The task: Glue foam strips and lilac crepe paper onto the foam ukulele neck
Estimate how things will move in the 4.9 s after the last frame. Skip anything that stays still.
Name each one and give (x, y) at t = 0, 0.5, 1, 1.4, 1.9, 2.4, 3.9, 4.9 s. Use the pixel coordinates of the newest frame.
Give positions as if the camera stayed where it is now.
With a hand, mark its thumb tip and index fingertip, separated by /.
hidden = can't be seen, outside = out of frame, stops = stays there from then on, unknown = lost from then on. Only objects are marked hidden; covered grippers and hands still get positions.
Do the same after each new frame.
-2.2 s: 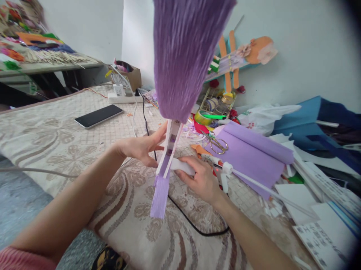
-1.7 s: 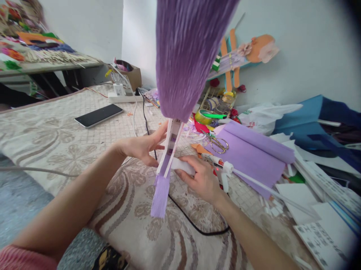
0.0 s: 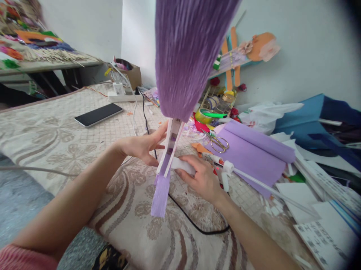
foam ukulele with lilac crepe paper: (175, 123) (175, 123) (175, 123) (175, 123) (174, 123) (174, 123) (174, 121) (179, 116)
left hand: (162, 169)/(175, 119) (161, 170)/(176, 119) (162, 171)/(179, 122) (161, 172)/(181, 122) (162, 164)/(178, 120) (171, 154)/(186, 126) (172, 152)/(185, 126) (171, 150)/(181, 120)
right hand: (176, 169)/(177, 163) (176, 170)/(177, 163) (177, 169)/(177, 163) (176, 170)/(178, 160) (178, 170)/(180, 158) (177, 170)/(179, 163) (191, 165)/(185, 149) (222, 140)/(199, 138)

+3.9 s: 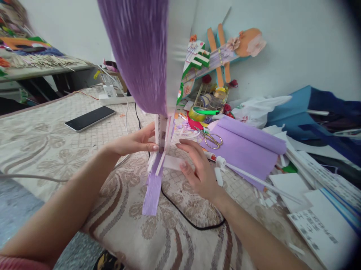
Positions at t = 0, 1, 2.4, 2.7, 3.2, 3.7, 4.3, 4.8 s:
foam ukulele with lilac crepe paper: (163, 120) (167, 115) stops
left hand: (162, 151)/(175, 124) (161, 149)/(170, 119) (161, 146)/(169, 118) (161, 146)/(169, 118) (162, 145)/(170, 118) (163, 145)/(170, 118) (163, 145)/(169, 117) (162, 145)/(167, 115)
right hand: (181, 162)/(176, 147) (210, 136)/(188, 136) (208, 136)/(188, 137) (206, 136)/(189, 137) (197, 145)/(200, 146) (208, 132)/(205, 148) (200, 142)/(204, 149) (180, 160)/(181, 147)

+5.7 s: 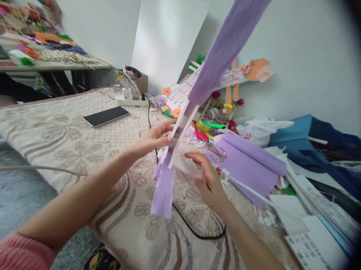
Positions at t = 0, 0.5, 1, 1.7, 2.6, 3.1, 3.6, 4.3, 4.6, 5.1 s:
foam ukulele with lilac crepe paper: (187, 114) (195, 104) (185, 111) (173, 119) (173, 117) (173, 115) (169, 124) (165, 125) (160, 121) (158, 118)
white foam strip: (183, 167) hidden hidden (148, 152) hidden hidden (150, 140) (147, 134) (144, 134) (142, 132)
left hand: (175, 140)/(180, 121) (174, 128)/(183, 121) (164, 121)/(169, 128) (158, 118)/(156, 126) unknown
right hand: (195, 174)/(186, 156) (204, 143)/(200, 133) (194, 127)/(195, 123) (176, 131)/(171, 109) (145, 43)/(121, 64) (177, 126)/(176, 103) (176, 125)/(165, 119) (171, 125)/(161, 119) (163, 122)/(160, 107) (161, 103)/(160, 86)

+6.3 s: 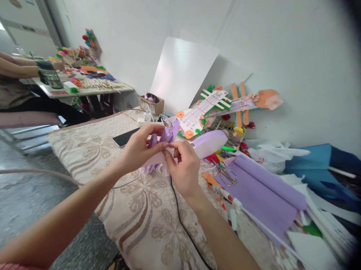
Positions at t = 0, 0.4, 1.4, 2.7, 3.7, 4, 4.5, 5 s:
foam ukulele with lilac crepe paper: (183, 150) (176, 153) (179, 150) (177, 150) (182, 151) stops
right hand: (168, 149)/(167, 148) (181, 149)/(178, 153) (192, 147)/(193, 152) (183, 141)/(182, 147) (169, 162)/(169, 148) stops

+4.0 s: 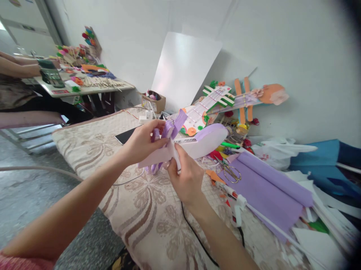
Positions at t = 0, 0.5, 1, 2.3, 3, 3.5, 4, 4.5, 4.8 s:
foam ukulele with lilac crepe paper: (186, 148) (186, 147) (186, 147) (186, 146) (185, 146) (184, 146) (187, 144) (187, 144) (194, 156)
white foam strip: (175, 156) (173, 155) (175, 155) (173, 155) (171, 154) (168, 153) (169, 154) (170, 151) (170, 161)
right hand: (177, 159)/(173, 144) (176, 158)/(171, 147) (176, 158)/(171, 145) (173, 158)/(170, 144) (172, 159)/(169, 145) (170, 158)/(167, 145) (157, 164)/(171, 141) (164, 168)/(174, 147) (165, 176)/(174, 152)

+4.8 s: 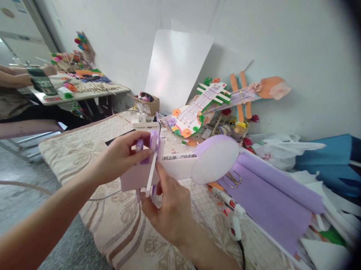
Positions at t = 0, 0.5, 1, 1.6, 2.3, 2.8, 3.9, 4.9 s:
white foam strip: (151, 174) (152, 174) (153, 176) (155, 179) (154, 182) (155, 180) (154, 172) (151, 177)
left hand: (153, 150)/(153, 141) (150, 153)/(149, 143) (151, 154)/(149, 144) (149, 157)/(153, 144) (152, 157)/(153, 144) (152, 156)/(153, 144) (153, 149)/(151, 136) (153, 152)/(151, 139)
right hand: (144, 192)/(155, 163) (148, 194)/(154, 166) (142, 197)/(155, 166) (148, 192)/(154, 164) (153, 190)/(148, 164) (152, 190)/(151, 163) (153, 201)/(171, 161) (238, 251)/(243, 262)

